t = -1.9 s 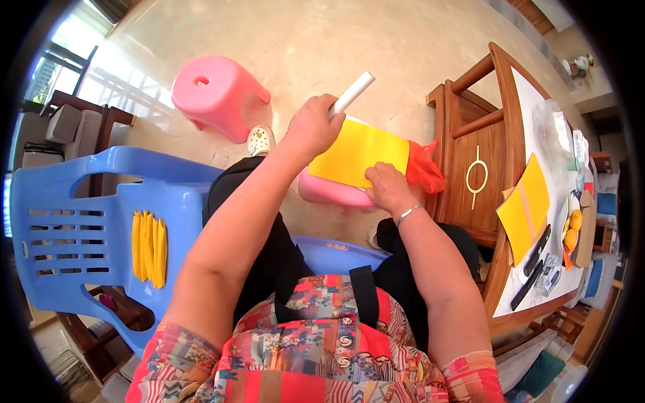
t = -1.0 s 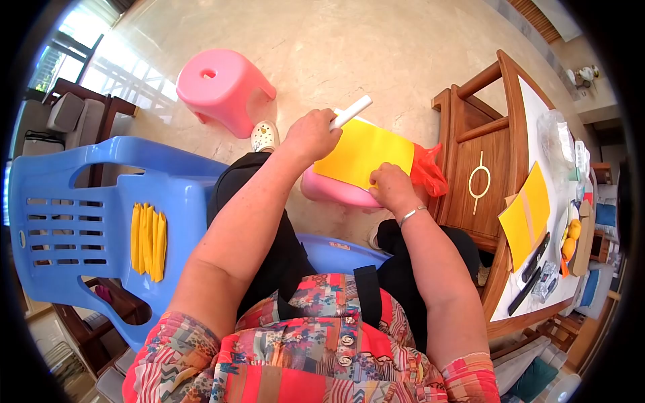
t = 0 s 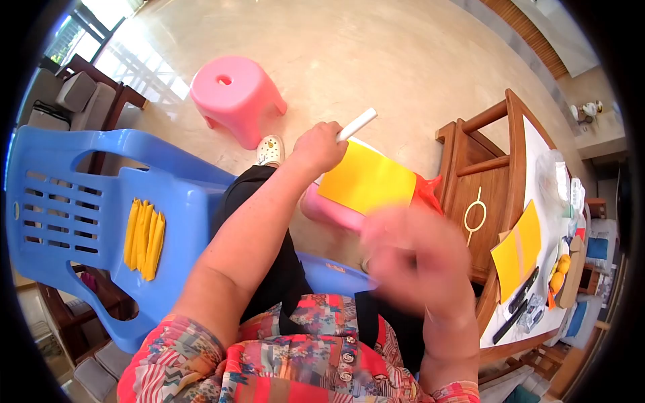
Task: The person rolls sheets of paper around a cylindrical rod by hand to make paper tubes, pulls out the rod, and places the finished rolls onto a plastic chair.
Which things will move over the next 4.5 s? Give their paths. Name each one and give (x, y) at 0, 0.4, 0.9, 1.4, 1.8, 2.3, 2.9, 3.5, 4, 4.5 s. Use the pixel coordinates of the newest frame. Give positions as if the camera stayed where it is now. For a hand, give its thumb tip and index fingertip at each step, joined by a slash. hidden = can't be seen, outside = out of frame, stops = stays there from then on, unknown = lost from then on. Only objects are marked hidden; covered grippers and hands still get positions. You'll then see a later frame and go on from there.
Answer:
white cylindrical rod: (350, 129) (343, 126) (345, 127) (346, 127) (346, 128) (348, 129) (347, 131) (361, 193) (349, 194) (323, 182)
left hand: (342, 143)/(337, 135) (337, 141)/(332, 133) (337, 141)/(333, 133) (338, 142)/(334, 135) (340, 142)/(333, 133) (340, 143)/(334, 133) (340, 146)/(335, 137) (350, 190)/(353, 187) (336, 170)/(345, 166) (320, 173)/(325, 164)
right hand: (370, 274)/(368, 266) (369, 218)/(373, 207) (365, 215)/(371, 207) (366, 212)/(372, 211) (363, 213)/(367, 212) (368, 204)/(371, 203) (365, 208)/(368, 208) (364, 211)/(365, 210) (368, 206)/(370, 207) (372, 199)/(375, 198)

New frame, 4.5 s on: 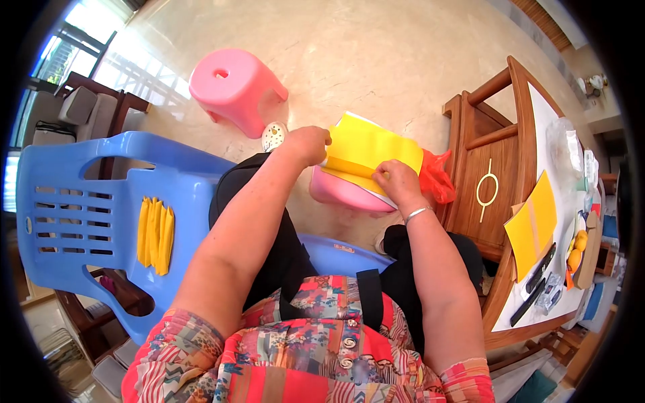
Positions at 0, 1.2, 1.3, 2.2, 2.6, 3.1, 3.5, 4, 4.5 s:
left hand: (320, 153)/(326, 144) (327, 161)/(328, 159) (332, 156)/(333, 154) (346, 168)/(347, 168) (343, 166)/(345, 166) (344, 167)/(347, 168) (346, 168)/(346, 168) (345, 165)/(346, 164) (344, 163)/(346, 163)
right hand: (377, 176)/(380, 174) (395, 170)/(397, 171) (396, 170)/(397, 171) (387, 173)/(386, 166) (404, 191)/(402, 175) (402, 174)/(398, 165) (379, 184)/(376, 181) (381, 181)/(378, 177) (381, 178)/(379, 173)

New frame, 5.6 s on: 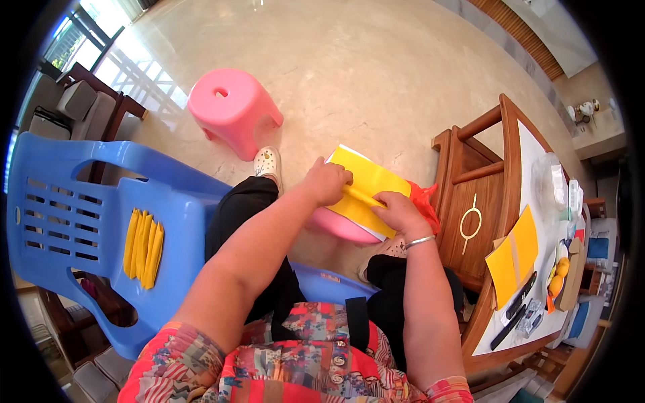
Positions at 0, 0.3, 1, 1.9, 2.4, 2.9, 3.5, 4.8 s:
white cylindrical rod: hidden hidden hidden (331, 145) (335, 149) (364, 155) (340, 145) (353, 192)
yellow paper sheet: (366, 189) (369, 205) (367, 197) (367, 182) (364, 209) (369, 207) (370, 217) (416, 178)
left hand: (340, 188)/(345, 185) (346, 200)/(351, 191) (348, 187)/(344, 183) (352, 155)/(343, 161) (354, 162)/(340, 167) (367, 148)/(361, 160) (324, 106)/(331, 116) (331, 172)/(320, 170)
right hand: (374, 209)/(375, 201) (383, 213)/(382, 213) (378, 217)/(378, 206) (379, 202)/(377, 198) (353, 214)/(352, 202) (347, 198)/(353, 204) (348, 212)/(354, 215) (396, 169)/(399, 172)

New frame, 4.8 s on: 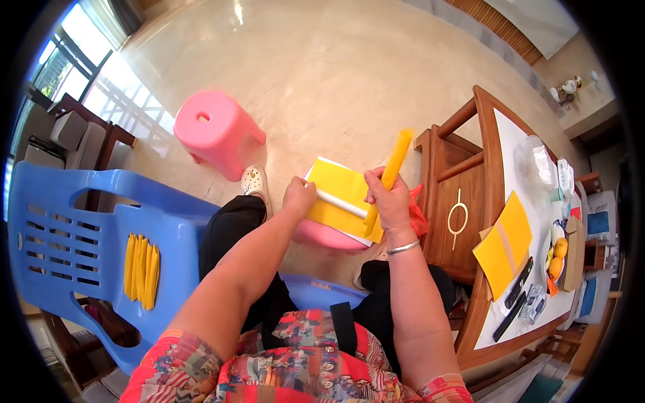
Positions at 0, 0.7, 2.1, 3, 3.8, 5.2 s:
yellow paper sheet: (388, 179) (357, 180) (331, 143) (333, 143) (336, 141) (378, 180)
left hand: (312, 183)/(302, 183) (334, 159)/(333, 141) (280, 120)/(283, 125) (273, 117)/(278, 124) (277, 115)/(281, 122) (355, 191)/(370, 171)
right hand: (367, 173)/(371, 176) (339, 190)/(345, 191) (386, 168)/(383, 171) (385, 173)/(381, 169) (405, 164)/(392, 167) (351, 187)/(349, 183)

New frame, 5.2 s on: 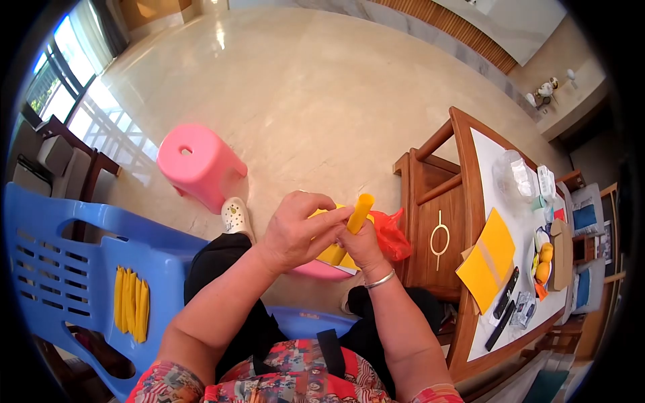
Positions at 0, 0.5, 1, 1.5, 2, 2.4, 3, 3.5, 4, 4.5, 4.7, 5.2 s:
yellow paper sheet: (358, 217) (346, 223) (340, 227) (315, 178) (382, 219) (370, 210) (342, 217) (337, 224) (335, 232) (333, 230) (336, 224) (352, 216)
left hand: (335, 229)/(349, 211) (338, 231)/(342, 216) (335, 225)/(331, 220) (244, 154)/(249, 160) (321, 217)/(321, 222) (328, 212)/(324, 193) (328, 225)/(340, 194) (323, 226)/(329, 211) (321, 230)/(319, 223) (320, 226)/(317, 220) (322, 217)/(323, 206) (335, 224)/(348, 211)
right hand: (332, 223)/(330, 219) (325, 228)/(324, 220) (320, 229)/(321, 223) (344, 217)/(351, 210) (344, 228)/(351, 201) (337, 221)/(345, 213) (321, 231)/(325, 216) (319, 235)/(321, 223) (317, 242)/(320, 237) (317, 240)/(317, 234) (318, 234)/(319, 228) (329, 224)/(329, 217)

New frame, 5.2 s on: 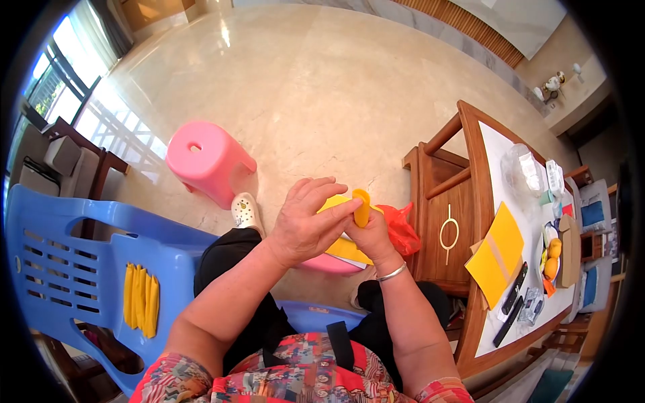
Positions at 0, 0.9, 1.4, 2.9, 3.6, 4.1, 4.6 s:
yellow paper sheet: (361, 209) (338, 204) (324, 162) (331, 171) (337, 175) (346, 182) (350, 170)
left hand: (344, 217)/(357, 203) (314, 185)/(311, 181) (260, 150)/(266, 153) (277, 155)/(279, 153) (282, 160)/(286, 160) (299, 177)/(299, 169) (301, 169)/(289, 149)
right hand: (339, 217)/(338, 211) (360, 197)/(365, 182) (381, 190)/(386, 183) (391, 188)/(386, 189) (394, 189)/(393, 195) (396, 192)/(396, 200) (402, 190)/(401, 197)

